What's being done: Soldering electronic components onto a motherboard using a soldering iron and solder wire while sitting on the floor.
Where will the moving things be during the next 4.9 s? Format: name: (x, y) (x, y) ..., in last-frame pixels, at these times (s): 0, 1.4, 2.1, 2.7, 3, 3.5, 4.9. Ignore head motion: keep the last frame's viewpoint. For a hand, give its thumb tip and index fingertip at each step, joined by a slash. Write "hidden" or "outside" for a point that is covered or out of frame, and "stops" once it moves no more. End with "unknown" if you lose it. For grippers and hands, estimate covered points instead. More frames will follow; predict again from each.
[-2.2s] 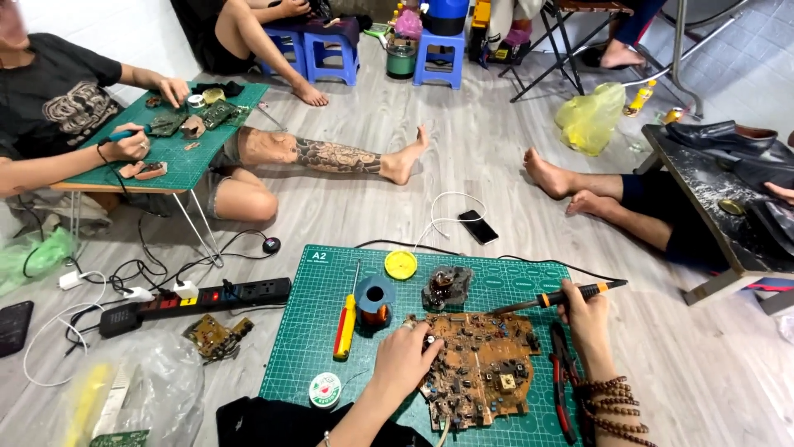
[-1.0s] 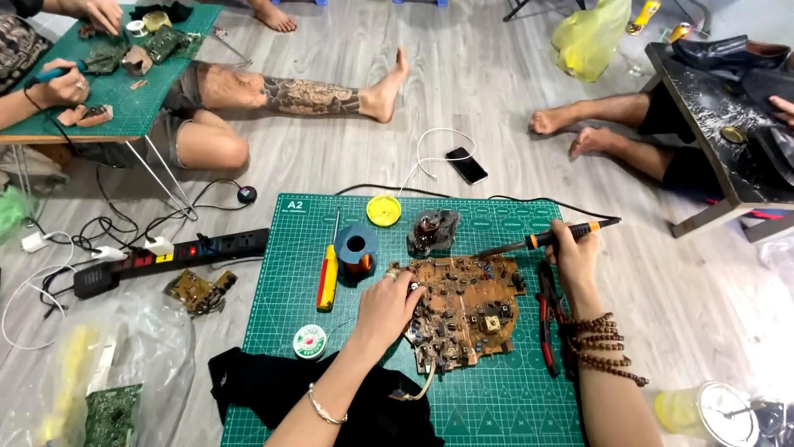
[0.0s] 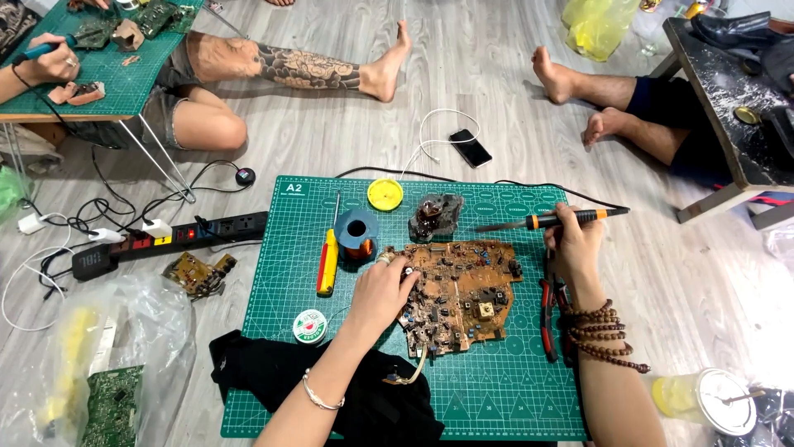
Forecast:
black and orange soldering iron: (543, 221) (498, 217) (498, 216) (502, 218) (502, 216) (509, 225) (500, 225)
right hand: (560, 203)/(552, 216) (513, 203)/(503, 207) (512, 208)/(503, 211) (514, 209)/(504, 213) (516, 209)/(505, 212) (525, 204)/(520, 218) (516, 216)/(505, 221)

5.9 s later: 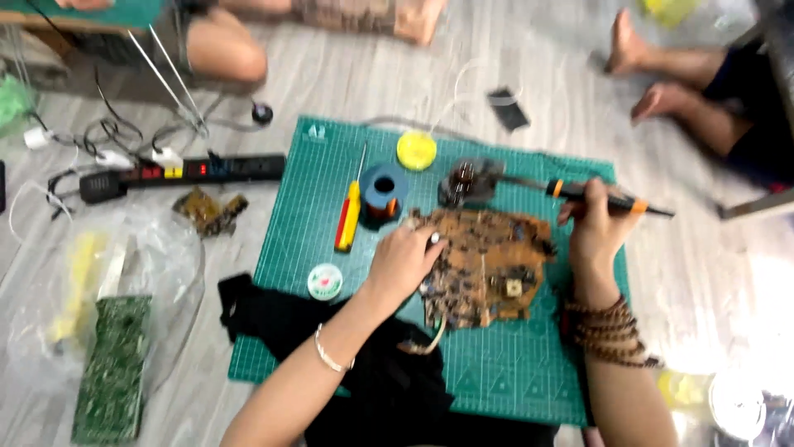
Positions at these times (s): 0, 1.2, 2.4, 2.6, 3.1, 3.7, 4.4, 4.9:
left hand: (444, 240)/(434, 231) (433, 238)/(428, 241) (440, 242)/(426, 230) (440, 242)/(426, 230) (435, 243)/(421, 232) (436, 246)/(421, 237) (435, 248)/(418, 241) (438, 247)/(425, 238)
right hand: (596, 179)/(591, 189) (592, 179)/(581, 184) (581, 180)/(565, 187) (581, 181)/(564, 188) (586, 184)/(571, 189) (598, 182)/(582, 188) (588, 185)/(568, 189) (594, 183)/(580, 193)

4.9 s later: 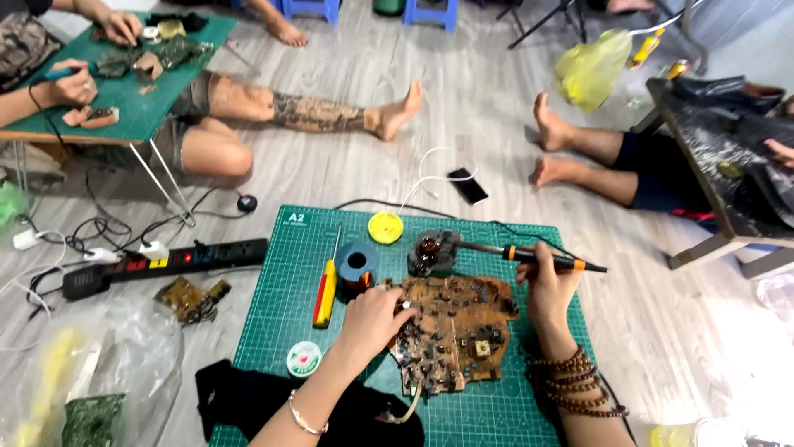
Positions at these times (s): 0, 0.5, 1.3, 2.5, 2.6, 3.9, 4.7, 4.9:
black and orange soldering iron: (522, 255) (516, 257) (503, 265) (503, 254) (504, 252) (516, 251) (506, 274) (514, 290)
left hand: (411, 311)/(399, 303) (411, 311)/(401, 304) (411, 312)/(401, 305) (412, 311)/(402, 305) (412, 311)/(402, 305) (410, 307)/(397, 296) (396, 312)/(387, 294) (395, 317)/(383, 310)
right hand: (540, 242)/(530, 251) (536, 243)/(522, 248) (519, 252)/(508, 257) (521, 245)/(509, 246) (520, 245)/(509, 246) (537, 241)/(527, 247) (519, 259)/(511, 272) (530, 269)/(524, 276)

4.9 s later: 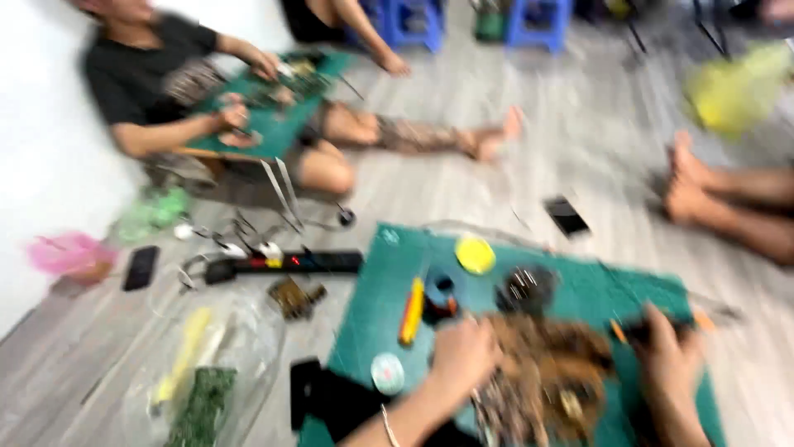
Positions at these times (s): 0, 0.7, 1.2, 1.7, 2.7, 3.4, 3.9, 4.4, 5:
black and orange soldering iron: (630, 330) (631, 321) (636, 312) (648, 316) (649, 315) (638, 305) (642, 293) stops
left hand: (488, 341)/(476, 331) (488, 333)/(478, 324) (492, 328)/(486, 312) (494, 325)/(498, 304) (500, 324)/(489, 314) stops
right hand: (653, 309)/(644, 316) (656, 302)/(649, 312) (663, 293)/(648, 302) (675, 288)/(668, 305) (674, 292)/(666, 306) (663, 289)/(649, 303) (668, 289)/(653, 288) stops

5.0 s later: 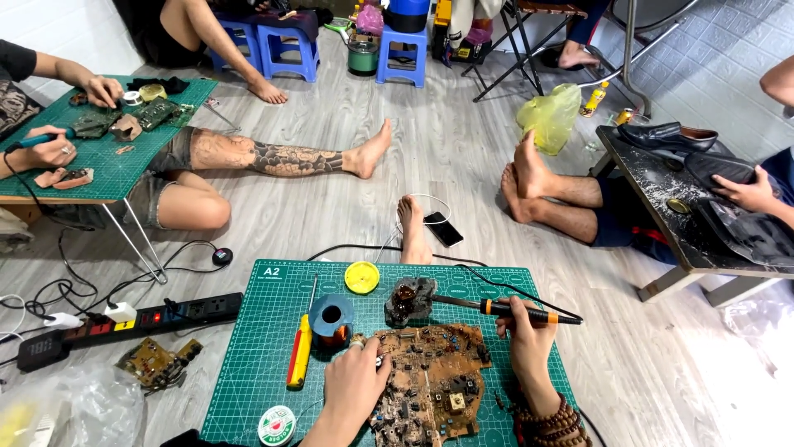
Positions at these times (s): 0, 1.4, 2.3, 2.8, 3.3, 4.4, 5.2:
black and orange soldering iron: (496, 308) (498, 309) (500, 308) (501, 309) (509, 308) (523, 325) (520, 325)
right hand: (514, 300)/(503, 304) (515, 300)/(503, 304) (517, 300)/(505, 303) (519, 297)/(505, 301) (530, 292)/(516, 300) (545, 303)/(534, 318) (543, 309)/(529, 321)

